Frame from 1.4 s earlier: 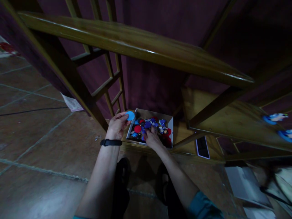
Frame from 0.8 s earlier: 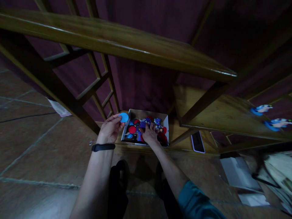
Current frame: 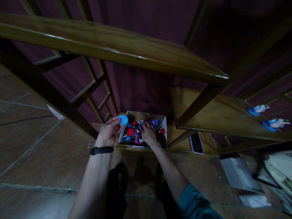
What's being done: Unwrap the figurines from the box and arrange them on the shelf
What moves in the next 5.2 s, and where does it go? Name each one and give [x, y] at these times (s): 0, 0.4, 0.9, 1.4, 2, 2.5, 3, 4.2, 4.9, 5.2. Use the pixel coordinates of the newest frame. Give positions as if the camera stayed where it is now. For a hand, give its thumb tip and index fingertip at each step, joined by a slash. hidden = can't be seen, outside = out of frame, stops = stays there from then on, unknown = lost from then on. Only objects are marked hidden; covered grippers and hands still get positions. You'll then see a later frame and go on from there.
light blue round base: [123, 120] [122, 120] [119, 120] [119, 120] [120, 120] [119, 121] [131, 123] [148, 129] [148, 132] [148, 133]
small blue and white figurine: hidden hidden hidden hidden hidden [130, 130] [148, 126] [156, 126] [153, 127] [153, 129]
left hand: [121, 121]/[120, 118] [120, 121]/[119, 117] [117, 121]/[117, 118] [117, 121]/[116, 118] [117, 122]/[117, 118] [117, 122]/[116, 118] [131, 126]/[130, 120] [152, 134]/[149, 124] [154, 137]/[153, 129] [153, 138]/[152, 130]
right hand: [142, 130]/[142, 125] [135, 135]/[140, 127] [136, 135]/[135, 128] [130, 139]/[126, 134] [125, 142]/[126, 136] [130, 132]/[131, 131] [151, 129]/[151, 126] [156, 128]/[156, 125] [153, 129]/[153, 126] [152, 131]/[153, 127]

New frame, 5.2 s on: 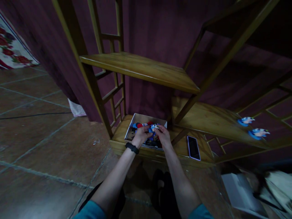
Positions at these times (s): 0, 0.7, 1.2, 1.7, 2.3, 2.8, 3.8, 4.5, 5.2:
light blue round base: [151, 130] [152, 133] [153, 137] [155, 140] [154, 141] [155, 140] [157, 155] [152, 171] [151, 170]
small blue and white figurine: [155, 127] [156, 131] [156, 135] [157, 137] [156, 138] [157, 136] [159, 150] [152, 166] [150, 165]
left hand: [155, 134]/[154, 129] [154, 137]/[149, 134] [152, 139]/[149, 138] [153, 141]/[152, 140] [153, 141]/[151, 140] [153, 139]/[152, 136] [156, 155]/[155, 151] [152, 172]/[152, 166] [151, 172]/[150, 165]
right hand: [155, 129]/[155, 126] [155, 134]/[156, 130] [155, 138]/[156, 133] [156, 140]/[157, 136] [155, 141]/[156, 136] [157, 139]/[157, 135] [161, 155]/[158, 150] [157, 178]/[155, 168] [155, 174]/[153, 166]

